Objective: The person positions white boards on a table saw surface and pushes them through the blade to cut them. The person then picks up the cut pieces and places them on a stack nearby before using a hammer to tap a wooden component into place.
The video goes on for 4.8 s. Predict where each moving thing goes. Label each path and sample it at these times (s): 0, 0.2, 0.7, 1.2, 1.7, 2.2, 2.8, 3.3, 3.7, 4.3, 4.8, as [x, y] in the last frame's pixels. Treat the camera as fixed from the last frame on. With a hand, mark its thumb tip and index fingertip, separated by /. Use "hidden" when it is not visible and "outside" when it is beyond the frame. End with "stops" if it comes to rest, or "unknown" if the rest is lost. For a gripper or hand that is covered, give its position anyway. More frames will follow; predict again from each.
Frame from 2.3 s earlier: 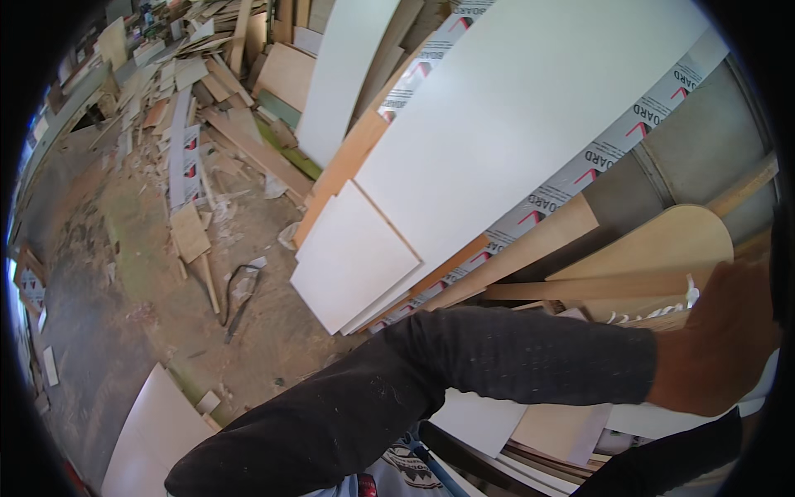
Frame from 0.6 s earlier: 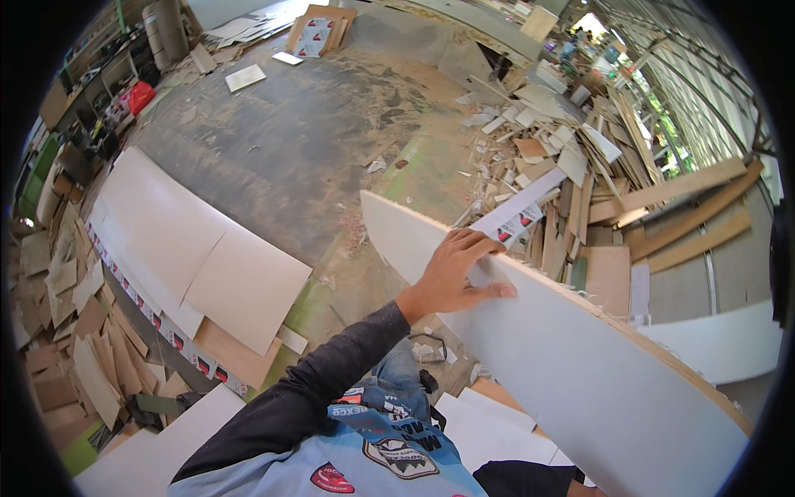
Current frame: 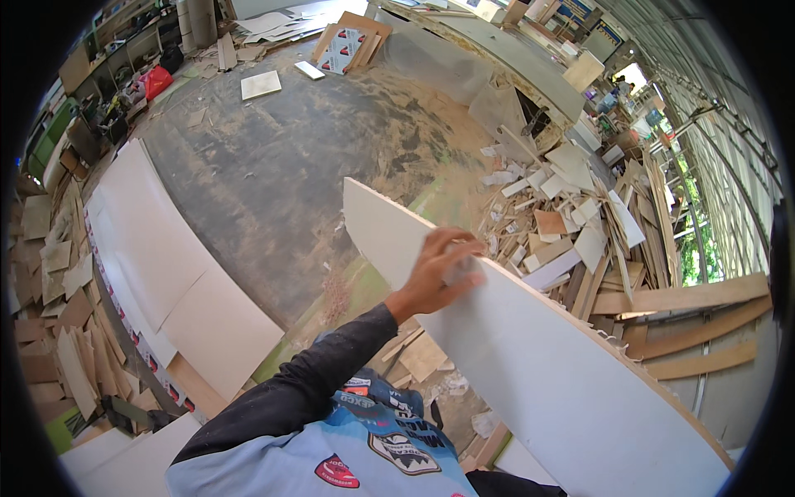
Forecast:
long white laminated board: [534, 354] [515, 274] [506, 186] [498, 113] [474, 74] [471, 65] [487, 72] [485, 63] [480, 62] [481, 51] [481, 51]
left hand: [475, 274]/[471, 243] [372, 206]/[360, 210] [365, 149]/[373, 157] [378, 76]/[382, 82] [394, 41]/[399, 46] [430, 34]/[430, 40] [461, 44]/[460, 49] [476, 54]/[476, 60] [436, 47]/[438, 51] [434, 33]/[434, 33] [409, 43]/[405, 45]
right hand: outside [669, 418]/[678, 424] [659, 238]/[667, 264] [588, 153]/[607, 161] [564, 119]/[565, 129] [557, 117]/[557, 124] [566, 123]/[564, 130] [559, 94]/[557, 98] [503, 59]/[503, 61] [455, 38]/[457, 37] [455, 38]/[457, 37]

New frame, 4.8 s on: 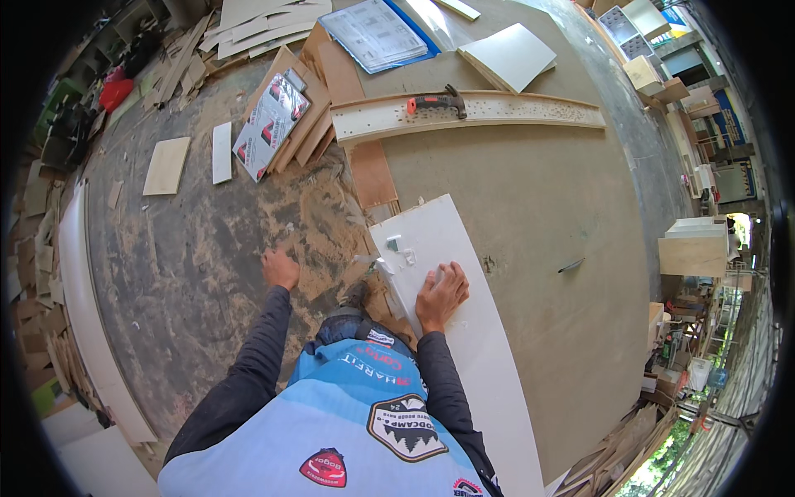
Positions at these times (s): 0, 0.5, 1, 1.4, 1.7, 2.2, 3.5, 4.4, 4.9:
long white laminated board: [475, 342] [481, 341] [478, 347] [480, 348] [474, 348] [473, 345] [472, 369] [470, 423] [479, 450]
left hand: [290, 253]/[287, 248] [391, 225]/[393, 218] [372, 237]/[369, 228] [411, 215]/[412, 206] [410, 219]/[412, 216] [369, 227]/[371, 228] [351, 237]/[347, 230] [402, 256]/[397, 231] [467, 414]/[469, 392]
right hand: [432, 274]/[443, 267] [432, 275]/[444, 267] [432, 278]/[443, 270] [432, 277]/[443, 270] [432, 277]/[443, 270] [430, 279]/[442, 271] [431, 278]/[441, 272] [454, 458]/[449, 452] [417, 442]/[413, 435]

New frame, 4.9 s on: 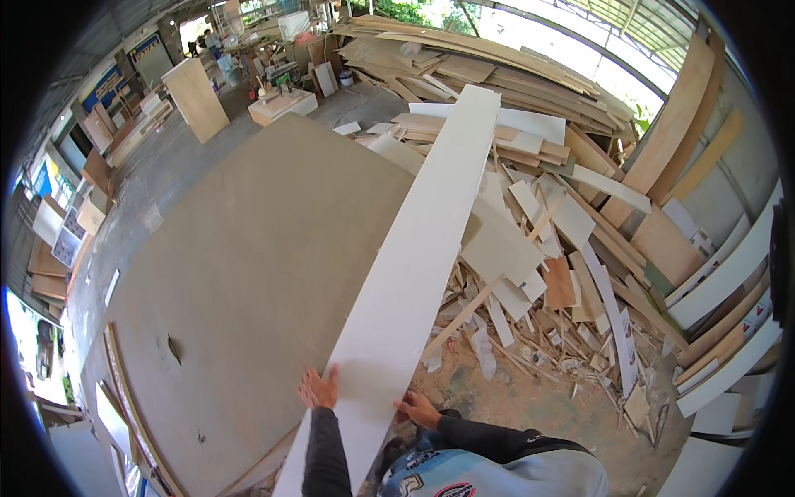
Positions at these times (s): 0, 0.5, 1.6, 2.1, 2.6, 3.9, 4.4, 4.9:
long white laminated board: [400, 292] [397, 352] outside hidden outside [322, 386] [312, 402] [284, 452]
left hand: [336, 369]/[317, 376] [355, 419]/[332, 428] outside unknown
right hand: [394, 400]/[393, 402] [441, 297]/[436, 304] [513, 486]/[481, 469] outside outside/[556, 470] [388, 215]/[399, 203] [357, 226]/[359, 224] [294, 393]/[290, 382]

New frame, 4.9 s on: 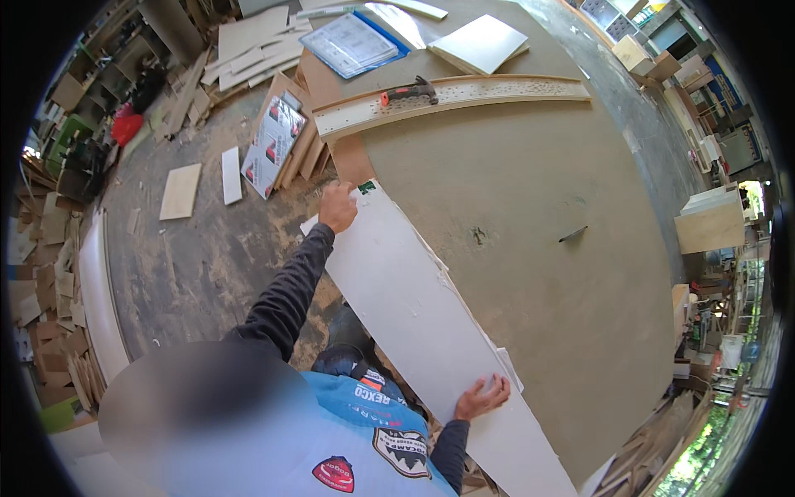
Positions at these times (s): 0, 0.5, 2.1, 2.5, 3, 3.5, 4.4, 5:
long white laminated board: [429, 342] [425, 337] [414, 300] [412, 297] [400, 293] [390, 283] [414, 314] [427, 320]
left hand: [352, 198]/[351, 191] [360, 198]/[359, 196] [302, 248]/[307, 235] [310, 238]/[312, 233] [318, 243]/[317, 233] [330, 225]/[335, 232] [346, 248]/[354, 258] [354, 255]/[363, 251]
right hand: [485, 378]/[497, 376] [482, 359]/[488, 363] [333, 248]/[337, 217] [322, 270]/[322, 264] [348, 223]/[345, 208] [347, 238]/[345, 210] [376, 223]/[382, 200] [376, 243]/[390, 217]

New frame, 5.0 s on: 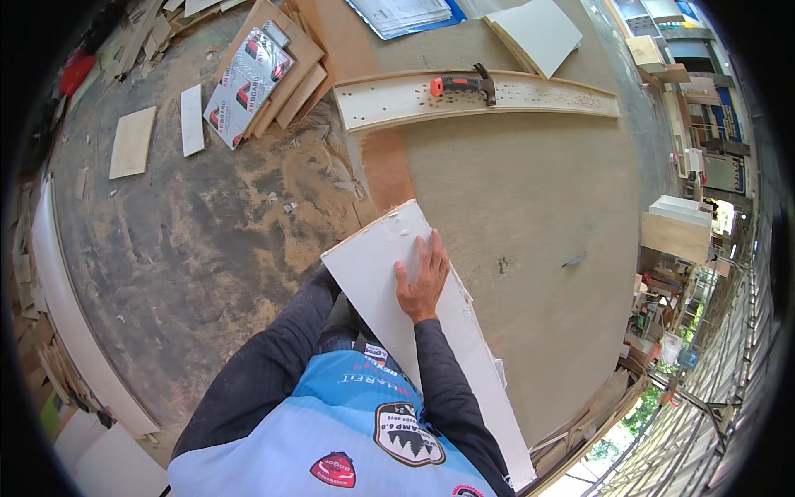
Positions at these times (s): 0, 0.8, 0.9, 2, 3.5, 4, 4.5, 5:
long white laminated board: [441, 335] [439, 330] [440, 328] [428, 328] [417, 346] [424, 335] [471, 324] [488, 306]
white plastic film scrap: hidden hidden hidden [349, 222] [273, 187] [273, 187] [273, 187] hidden
left hand: [353, 245]/[363, 239] [373, 230]/[379, 227] [376, 215]/[379, 216] [341, 222]/[341, 223] [326, 277]/[319, 263] [327, 273]/[329, 266] [372, 197]/[374, 197] [409, 130]/[406, 140]
right hand: [400, 263]/[420, 237] [400, 273]/[422, 245] [400, 273]/[423, 245] [391, 274]/[421, 246] [389, 226]/[396, 209] [435, 238]/[449, 226] [476, 424]/[468, 422] [482, 404]/[477, 397]

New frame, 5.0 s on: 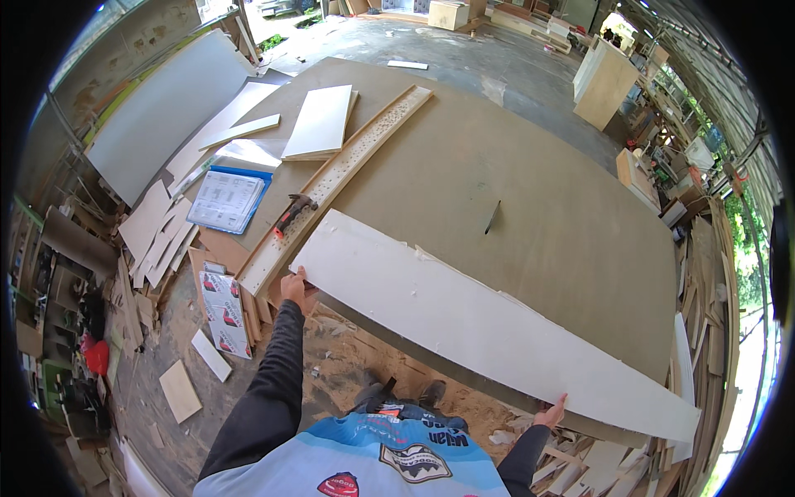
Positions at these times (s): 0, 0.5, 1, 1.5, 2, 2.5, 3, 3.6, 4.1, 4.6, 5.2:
long white laminated board: [466, 321] [465, 319] [471, 309] [476, 301] [476, 295] [476, 293] [485, 298] [480, 293] [476, 293] [486, 287] [488, 280]
left hand: [299, 267]/[307, 274] [315, 271]/[309, 248] [355, 292]/[380, 252] [351, 281]/[376, 244] [354, 273]/[376, 240] [357, 273]/[377, 237] [369, 286]/[405, 244] [361, 277]/[401, 239] unknown
right hand: [566, 393]/[560, 391] [550, 393]/[543, 393] [544, 380]/[538, 380] [545, 369]/[539, 371] [549, 358]/[542, 361] [547, 356]/[539, 373] [556, 379]/[564, 341] [558, 374]/[560, 332] [559, 370]/[561, 327] [560, 366]/[561, 323] [562, 360]/[563, 316]

